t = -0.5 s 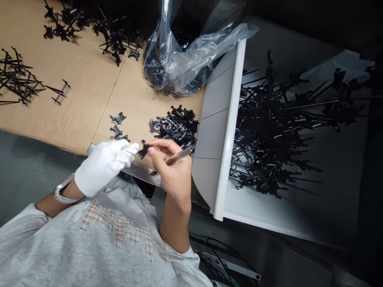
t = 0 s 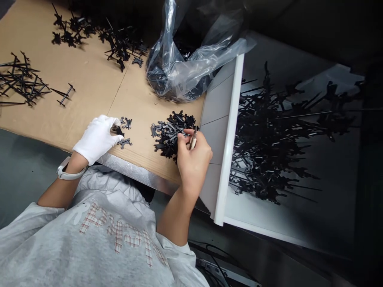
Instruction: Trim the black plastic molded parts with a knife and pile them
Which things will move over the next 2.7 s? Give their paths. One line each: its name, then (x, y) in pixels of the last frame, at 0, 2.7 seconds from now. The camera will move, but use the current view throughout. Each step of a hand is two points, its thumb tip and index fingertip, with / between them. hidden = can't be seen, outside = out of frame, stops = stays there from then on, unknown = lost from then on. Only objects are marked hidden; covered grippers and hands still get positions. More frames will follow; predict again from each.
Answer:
utility knife: (194, 140) (169, 173)
black plastic molded part: (116, 130) (141, 160)
left hand: (119, 136)/(119, 128) (140, 162)/(136, 175)
right hand: (179, 134)/(179, 132) (142, 166)/(138, 158)

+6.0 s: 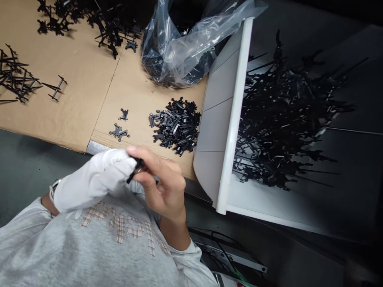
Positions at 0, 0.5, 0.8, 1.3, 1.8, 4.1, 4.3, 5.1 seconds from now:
utility knife: (158, 171) (172, 170) (175, 160) (195, 125) (160, 143) (183, 167) (180, 163) (182, 139)
black plastic molded part: (135, 168) (139, 159) (141, 146) hidden hidden hidden hidden hidden
black plastic molded part: (123, 115) (123, 115) (123, 115) (124, 112) (124, 127) (142, 158) (142, 149) hidden
right hand: (133, 176)/(121, 149) (144, 158)/(130, 148) (141, 148)/(137, 143) (188, 124)/(187, 117) (146, 127)/(142, 125) (155, 156)/(143, 140) (143, 153)/(140, 144) (169, 127)/(165, 123)

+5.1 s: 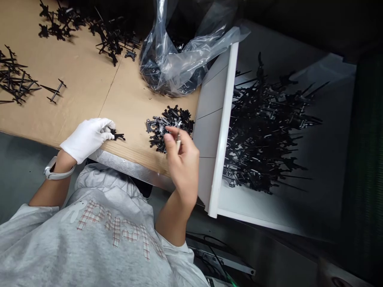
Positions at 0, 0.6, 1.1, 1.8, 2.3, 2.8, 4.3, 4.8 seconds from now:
utility knife: (178, 145) (141, 136) (150, 151) (140, 171) (139, 175) (149, 177) (155, 146) (148, 167)
black plastic molded part: (114, 133) (116, 133) (125, 139) (126, 165) (128, 172) (131, 175) hidden hidden
black plastic molded part: (120, 137) (120, 137) (120, 137) (120, 137) (120, 137) (120, 137) (138, 140) (132, 147)
left hand: (110, 135)/(113, 131) (115, 127)/(112, 131) (126, 126)/(121, 139) unknown
right hand: (165, 134)/(162, 129) (121, 138)/(123, 127) (118, 149)/(122, 130) (128, 173)/(120, 139) (127, 182)/(116, 150) (132, 193)/(122, 153) (136, 140)/(132, 141) (124, 159)/(126, 165)

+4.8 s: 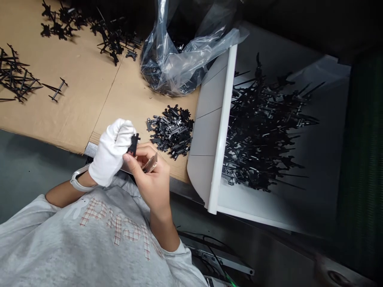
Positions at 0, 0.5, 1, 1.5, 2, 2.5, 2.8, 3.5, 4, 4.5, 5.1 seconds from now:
utility knife: (150, 163) (137, 167) (137, 170) (138, 168) (173, 166) (175, 181) (177, 186) (180, 189) (181, 186) (202, 55) (276, 84)
black plastic molded part: (133, 144) (129, 157) (130, 165) (131, 165) (140, 154) hidden hidden hidden hidden hidden hidden
handful of black plastic parts: hidden hidden hidden hidden hidden hidden hidden (183, 128) (176, 86) outside (190, 3)
clear plastic bag of parts: (181, 54) (181, 54) (181, 54) (181, 54) (181, 54) (181, 54) (181, 54) (181, 54) (181, 54) (192, 39) (223, 11)
right hand: (126, 156)/(128, 162) (128, 171)/(125, 134) (129, 175)/(127, 148) (132, 176)/(127, 150) (159, 156)/(151, 147) (172, 162)/(161, 158) (177, 170)/(166, 163) (180, 175)/(169, 167) (179, 168)/(167, 162) (196, 68)/(186, 59) (261, 80)/(251, 69)

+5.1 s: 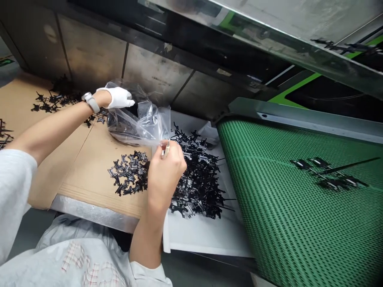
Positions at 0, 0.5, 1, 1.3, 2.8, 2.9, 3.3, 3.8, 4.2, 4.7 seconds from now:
utility knife: (166, 150) (160, 214) (163, 228) (168, 235) (166, 235) (167, 238) (174, 243) (173, 243) (173, 245) (177, 247)
handful of black plastic parts: (130, 172) (136, 173) (144, 174) (143, 171) hidden hidden hidden hidden hidden hidden
handful of black plastic parts: hidden hidden hidden hidden (133, 179) (133, 179) (144, 186) (139, 177) (132, 163) hidden
clear plastic bag of parts: (136, 118) (131, 126) stops
left hand: (132, 106)/(130, 101) (128, 200)/(140, 169) (146, 181)/(147, 170) (139, 169)/(140, 170) unknown
right hand: (160, 147)/(155, 142) (149, 191)/(159, 181) (156, 205)/(165, 196) (160, 210)/(170, 200) (158, 209)/(165, 200) (160, 211)/(168, 202) (166, 214)/(174, 206) (165, 215)/(174, 208) (163, 217)/(171, 207) (171, 218)/(178, 209)

